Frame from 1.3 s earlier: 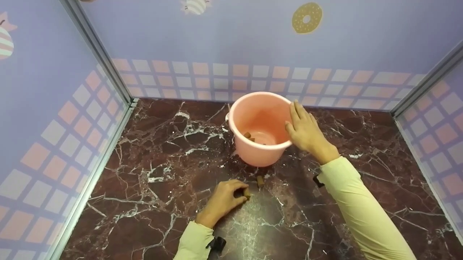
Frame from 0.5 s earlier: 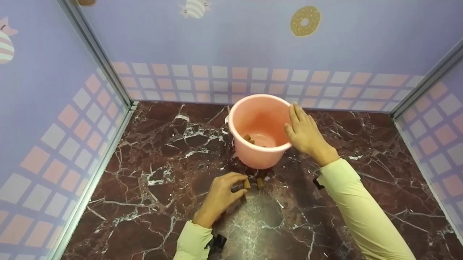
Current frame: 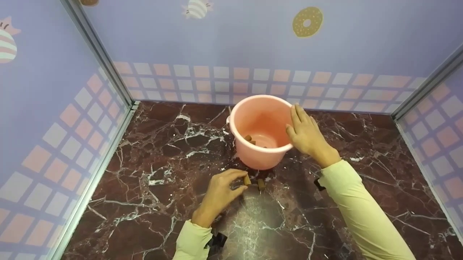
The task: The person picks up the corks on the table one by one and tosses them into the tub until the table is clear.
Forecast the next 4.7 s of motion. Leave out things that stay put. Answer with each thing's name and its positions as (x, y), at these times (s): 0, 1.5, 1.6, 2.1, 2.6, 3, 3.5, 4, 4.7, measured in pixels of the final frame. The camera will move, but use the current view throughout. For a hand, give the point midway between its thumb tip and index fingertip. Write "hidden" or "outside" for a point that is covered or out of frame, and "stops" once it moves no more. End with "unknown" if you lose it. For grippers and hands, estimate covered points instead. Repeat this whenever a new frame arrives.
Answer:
small brown cork: (247, 180) (248, 159) (249, 158) (251, 149) (253, 141) (253, 136) (254, 133) hidden hidden
left hand: (244, 177) (245, 157) (245, 156) (247, 146) (249, 138) (250, 133) stops

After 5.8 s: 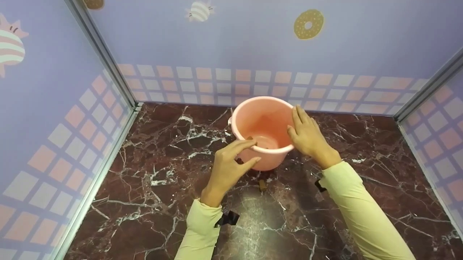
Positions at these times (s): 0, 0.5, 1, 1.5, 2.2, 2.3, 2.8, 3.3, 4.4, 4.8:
left hand: (255, 147) (256, 154) (259, 161) (260, 167) (262, 173) (262, 174) (262, 177) (263, 179) stops

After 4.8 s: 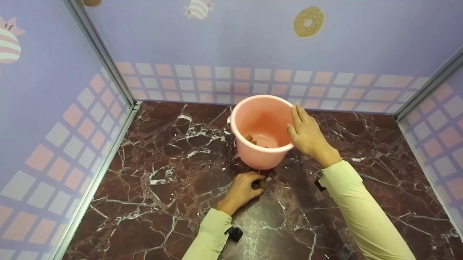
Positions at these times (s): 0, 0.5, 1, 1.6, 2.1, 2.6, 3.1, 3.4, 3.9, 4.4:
small brown cork: (263, 183) (263, 183) (263, 183) (262, 182) (262, 180) (262, 176) (260, 173) (259, 171) (258, 168) (258, 165)
left hand: (261, 180) (261, 180) (261, 181) (260, 179) (262, 176) (261, 174) (258, 168) (258, 167) (256, 165) (256, 162)

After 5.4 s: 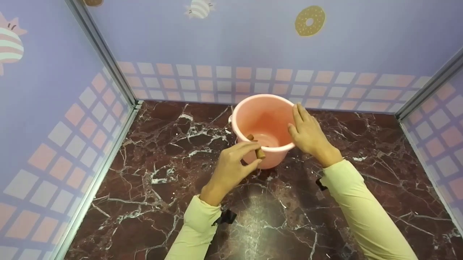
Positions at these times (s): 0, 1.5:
small brown cork: (260, 153) (262, 134)
left hand: (258, 151) (260, 130)

